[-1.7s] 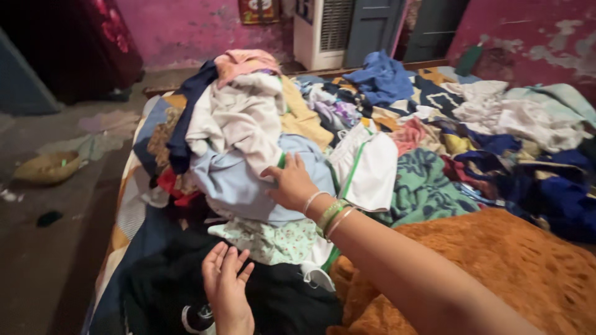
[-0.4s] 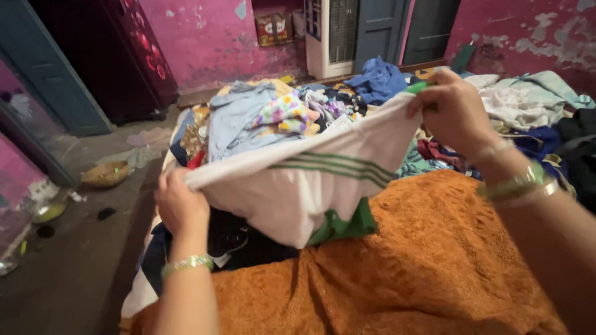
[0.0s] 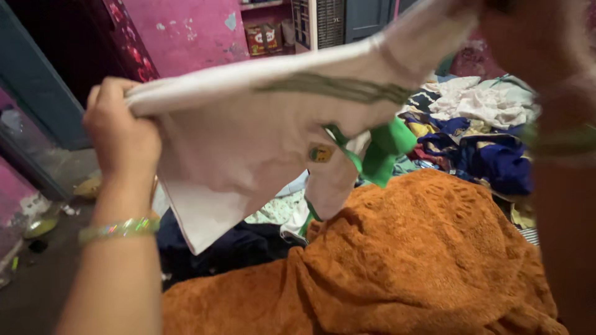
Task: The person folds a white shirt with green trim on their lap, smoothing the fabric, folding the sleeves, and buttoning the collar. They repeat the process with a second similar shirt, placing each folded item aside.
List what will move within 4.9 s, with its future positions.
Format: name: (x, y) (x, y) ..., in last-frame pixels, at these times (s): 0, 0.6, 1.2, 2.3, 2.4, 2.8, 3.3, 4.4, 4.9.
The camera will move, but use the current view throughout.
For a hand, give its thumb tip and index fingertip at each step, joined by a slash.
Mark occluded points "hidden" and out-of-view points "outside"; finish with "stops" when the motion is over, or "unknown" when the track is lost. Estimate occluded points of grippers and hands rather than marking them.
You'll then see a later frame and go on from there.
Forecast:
white polo shirt with green trim: (275, 135) (306, 309) (301, 306) (309, 278) (306, 279) (265, 275) (227, 260) (311, 299) (310, 301)
left hand: (140, 113)/(141, 97) outside/(172, 334) (179, 269)/(159, 270) (432, 294)/(397, 284) (407, 292)/(370, 282) (240, 229)/(234, 224) (150, 194)/(150, 172) (312, 254)/(313, 248) (321, 266)/(320, 256)

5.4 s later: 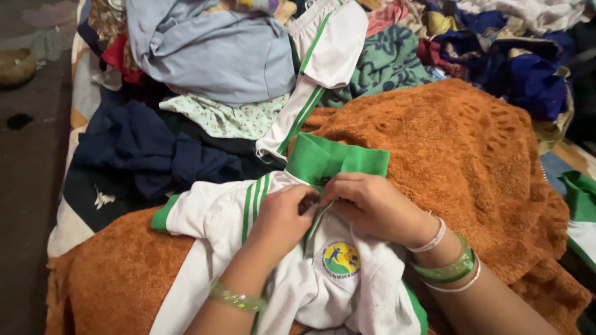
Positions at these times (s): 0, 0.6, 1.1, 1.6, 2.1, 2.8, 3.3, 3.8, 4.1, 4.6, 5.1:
white polo shirt with green trim: (298, 270) (297, 270) (298, 271) (297, 271) (297, 268) (310, 264) (308, 261) (306, 263) (305, 266) (319, 271) (316, 270)
left hand: (316, 207)/(314, 199) (319, 211)/(322, 204) (320, 211)/(321, 206) (319, 208)/(320, 204) (321, 215)/(321, 211) (319, 211)/(314, 206) (322, 212)/(304, 197) (322, 214)/(308, 200) (325, 213)/(313, 198) (330, 213)/(323, 205) (326, 216)/(325, 209)
right hand: (335, 210)/(329, 205) (338, 217)/(336, 205) (339, 221)/(333, 212) (339, 223)/(333, 212) (340, 223)/(338, 212) (338, 220)/(333, 206) (350, 224)/(341, 217) (345, 223)/(339, 210) (344, 222)/(332, 208) (340, 218)/(333, 202) (340, 214)/(336, 208)

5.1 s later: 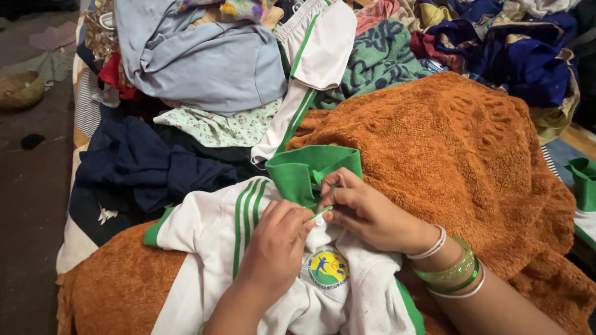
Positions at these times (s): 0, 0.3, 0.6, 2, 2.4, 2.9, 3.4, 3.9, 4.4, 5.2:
white polo shirt with green trim: (303, 279) (298, 276) (299, 275) (294, 278) (299, 278) (300, 284) (290, 289) (290, 284) stops
left hand: (311, 224)/(311, 217) (308, 215)/(307, 213) (305, 211)/(304, 210) (300, 249)/(293, 234) (302, 240)/(305, 231) (304, 238)/(308, 237) (306, 236)/(308, 227) (314, 234)/(302, 217) (315, 238)/(303, 219) (315, 240)/(307, 226)
right hand: (327, 220)/(323, 215) (322, 213)/(324, 201) (317, 210)/(326, 199) (323, 249)/(314, 243) (329, 245)/(325, 241) (332, 242)/(328, 237) (323, 235)/(321, 230) (329, 241)/(327, 232) (330, 244)/(327, 237) (329, 251)/(326, 241)

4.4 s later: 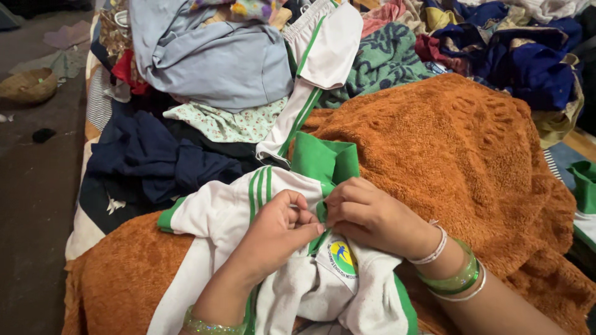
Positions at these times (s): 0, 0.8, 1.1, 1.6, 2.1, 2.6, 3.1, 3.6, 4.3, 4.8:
white polo shirt with green trim: (296, 270) (296, 270) (300, 271) (306, 275) (302, 274) (292, 266) (277, 260) (267, 272) (255, 236) outside
left hand: (320, 228)/(308, 210) (320, 231)/(312, 217) (317, 229)/(305, 211) (316, 227)/(301, 209) (314, 222)/(295, 208) (306, 218)/(287, 200) (221, 241)/(208, 231) (171, 320)/(155, 298) (66, 331)/(70, 317) outside
right hand: (334, 233)/(332, 225) (334, 239)/(331, 230) (327, 229)/(326, 221) (334, 221)/(338, 213) (342, 219)/(343, 215) (319, 228)/(322, 208) (289, 193)/(282, 169) (255, 183)/(261, 175) (242, 85)/(244, 72) outside

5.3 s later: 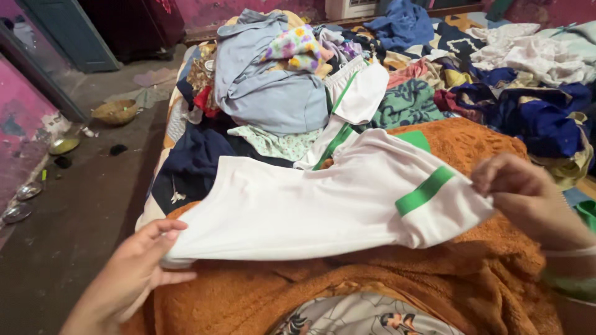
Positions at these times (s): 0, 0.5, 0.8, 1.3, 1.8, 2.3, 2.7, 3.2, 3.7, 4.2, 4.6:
white polo shirt with green trim: (326, 200) (317, 225) (312, 227) (344, 228) (365, 203) (365, 181) (364, 191) (366, 191) (361, 194) (346, 209) (342, 218)
left hand: (172, 235)/(186, 234) (211, 291)/(200, 281) (265, 316)/(271, 300) (267, 275)/(264, 270) (278, 226)/(264, 205) (421, 203)/(418, 162) (424, 214)/(421, 173) (449, 266)/(456, 220) (456, 269)/(462, 233) (391, 191)/(394, 177) (240, 171)/(215, 167)
right hand: (495, 208)/(487, 189) (456, 236)/(449, 194) (446, 254)/(436, 214) (483, 268)/(448, 244) (429, 168)/(436, 150) (456, 122)/(453, 117) (436, 165)/(436, 178) (468, 157)/(472, 157) (462, 153)/(464, 145) (434, 136)/(437, 131) (381, 121)/(390, 115)

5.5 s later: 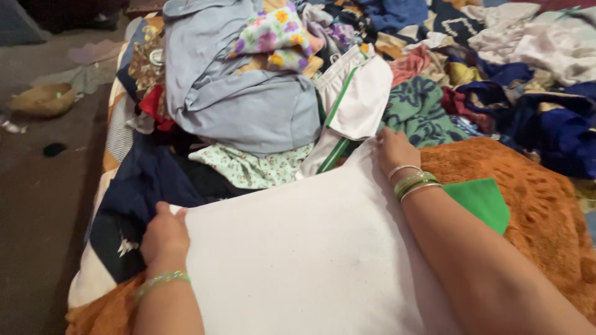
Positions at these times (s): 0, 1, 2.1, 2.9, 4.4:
white polo shirt with green trim: (307, 251) (333, 310) outside (343, 280) outside
left hand: (184, 208)/(166, 213) (206, 275)/(181, 253) outside outside/(117, 319) outside
right hand: (379, 146)/(381, 138) (389, 228)/(382, 194) outside (489, 265)/(474, 240) (558, 304)/(525, 289)

